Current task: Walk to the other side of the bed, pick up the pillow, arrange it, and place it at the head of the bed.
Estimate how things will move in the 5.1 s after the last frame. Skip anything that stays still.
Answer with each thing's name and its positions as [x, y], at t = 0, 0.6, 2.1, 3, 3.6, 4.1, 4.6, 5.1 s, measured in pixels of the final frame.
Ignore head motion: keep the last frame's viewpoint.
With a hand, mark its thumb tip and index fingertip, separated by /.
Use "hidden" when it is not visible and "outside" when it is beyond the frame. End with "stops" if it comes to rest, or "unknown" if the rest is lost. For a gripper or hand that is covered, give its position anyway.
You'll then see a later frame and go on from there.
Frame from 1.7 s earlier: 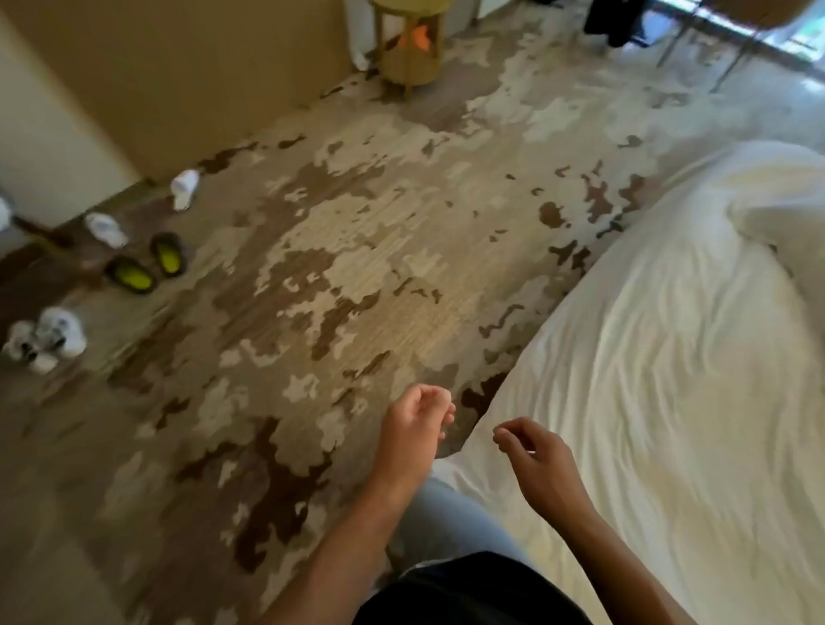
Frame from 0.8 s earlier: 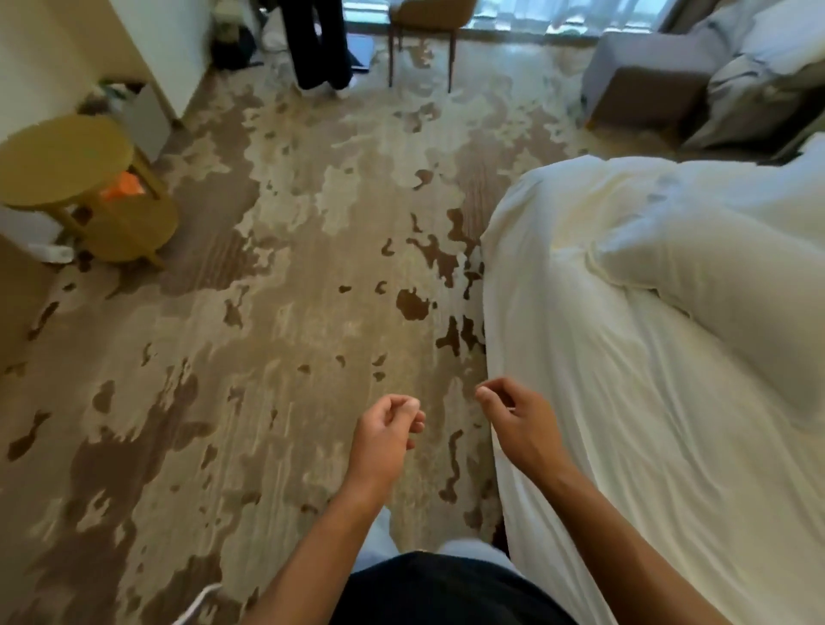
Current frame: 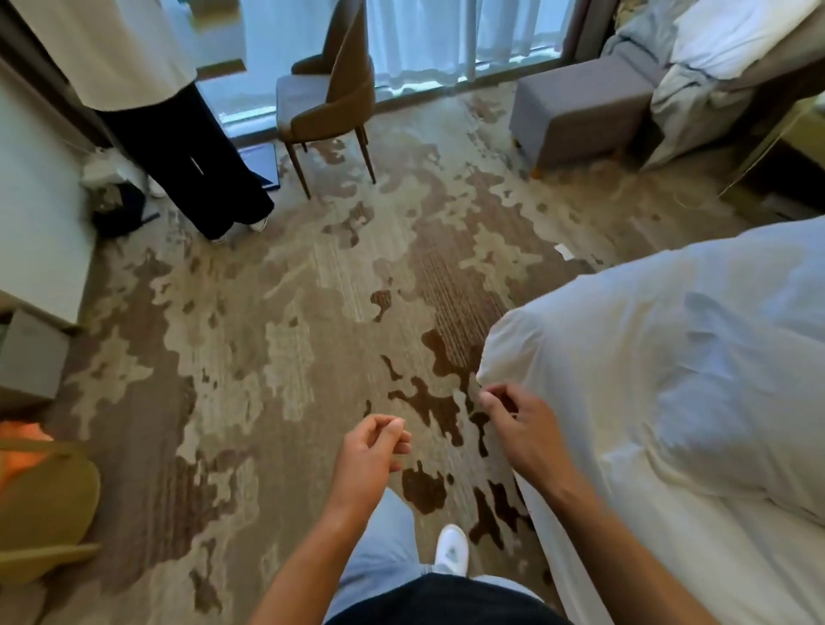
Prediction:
large white pillow: [780, 283] [780, 283] [780, 283] outside outside outside outside outside
left hand: [396, 424]/[409, 431] [537, 156]/[541, 157] outside outside outside outside outside outside
right hand: [484, 394]/[475, 400] [564, 214]/[556, 216] outside outside outside outside outside outside

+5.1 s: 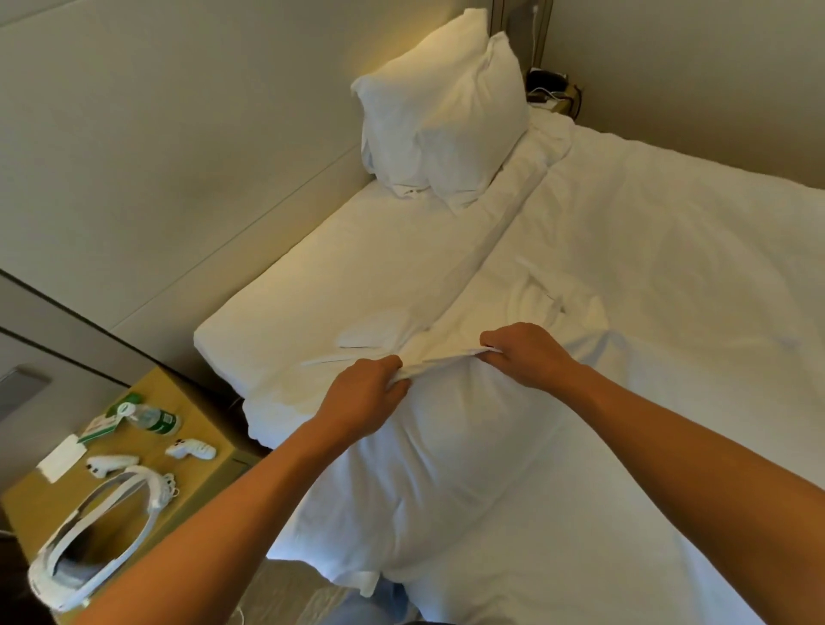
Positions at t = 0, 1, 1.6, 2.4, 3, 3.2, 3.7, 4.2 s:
large white pillow: [438, 425] [416, 429] [422, 409] [434, 408] [444, 418] [441, 409] [344, 286] [277, 276]
left hand: [408, 377]/[393, 384] [365, 334]/[369, 334] [369, 332]/[365, 319] [352, 335]/[340, 356] [334, 320]/[328, 338] [318, 312]/[320, 326] [229, 170]/[244, 187] [246, 246]/[250, 261]
right hand: [476, 352]/[501, 357] [478, 373]/[498, 384] [541, 363]/[547, 374] [555, 342]/[555, 361] [570, 327]/[576, 356] [569, 311]/[575, 342] [526, 163]/[527, 204] [424, 244]/[424, 270]

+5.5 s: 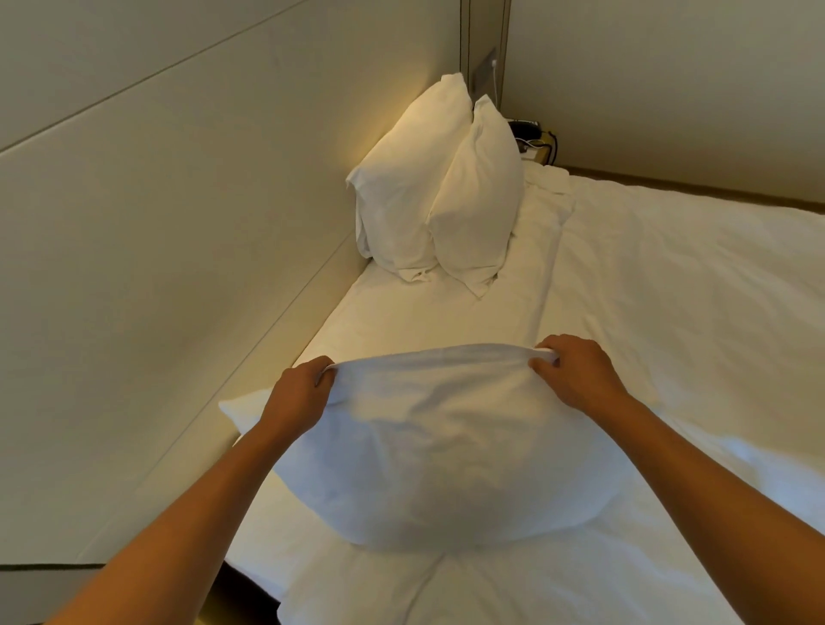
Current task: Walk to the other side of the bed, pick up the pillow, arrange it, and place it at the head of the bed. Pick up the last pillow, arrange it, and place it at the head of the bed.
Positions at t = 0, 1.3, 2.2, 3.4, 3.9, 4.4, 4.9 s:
large white pillow: [438, 445] [312, 360] [333, 360] [292, 337] [406, 353] stops
left hand: [328, 368]/[332, 380] [190, 357]/[200, 370] [187, 309]/[196, 323] [240, 370]/[231, 341] [342, 386]/[339, 370] [795, 587]/[771, 548] outside
right hand: [533, 358]/[542, 363] [379, 251]/[381, 258] [332, 212]/[338, 220] [291, 350]/[305, 315] [401, 426]/[419, 398] outside outside

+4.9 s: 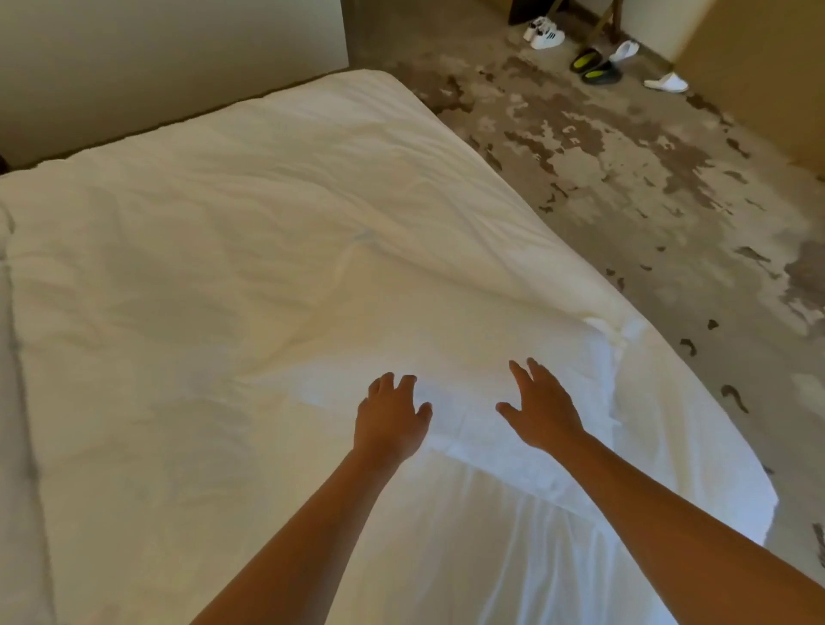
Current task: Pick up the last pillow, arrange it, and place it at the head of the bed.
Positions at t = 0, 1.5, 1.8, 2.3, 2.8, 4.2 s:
smaller white pillow: [458, 361] [476, 417] [459, 430] [452, 474] [399, 554] outside
left hand: [426, 400]/[410, 373] [436, 378]/[443, 335] [401, 425]/[398, 380] [384, 493]/[381, 427] outside/[288, 597] outside
right hand: [498, 399]/[515, 360] [449, 430]/[478, 414] [469, 426]/[497, 392] [467, 506]/[501, 517] [432, 617]/[470, 611] outside

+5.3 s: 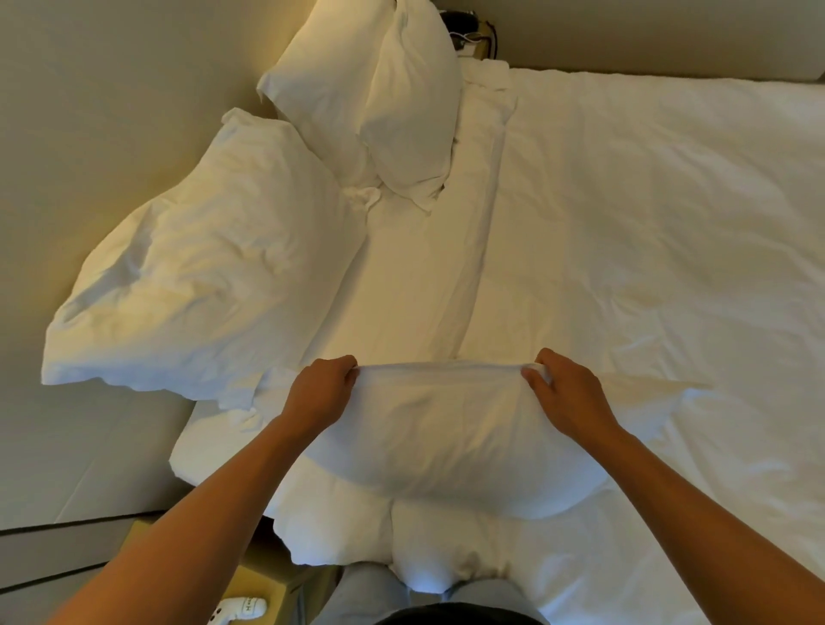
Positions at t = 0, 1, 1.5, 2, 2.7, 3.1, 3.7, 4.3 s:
smaller white pillow: [458, 432] [341, 321] [314, 310] [317, 295] [302, 296] [293, 289] [311, 286] [275, 270]
left hand: [351, 363]/[349, 379] [228, 349]/[236, 370] [212, 314]/[224, 334] [256, 327]/[262, 341] [220, 308]/[228, 317] [209, 299]/[220, 313] [303, 353]/[290, 308] [255, 317]/[243, 276]
right hand: [527, 368]/[544, 382] [403, 204]/[408, 215] [337, 170]/[344, 178] [351, 208]/[360, 220] [319, 192]/[327, 204] [307, 199]/[306, 195] [327, 307]/[374, 276] [278, 274]/[323, 242]

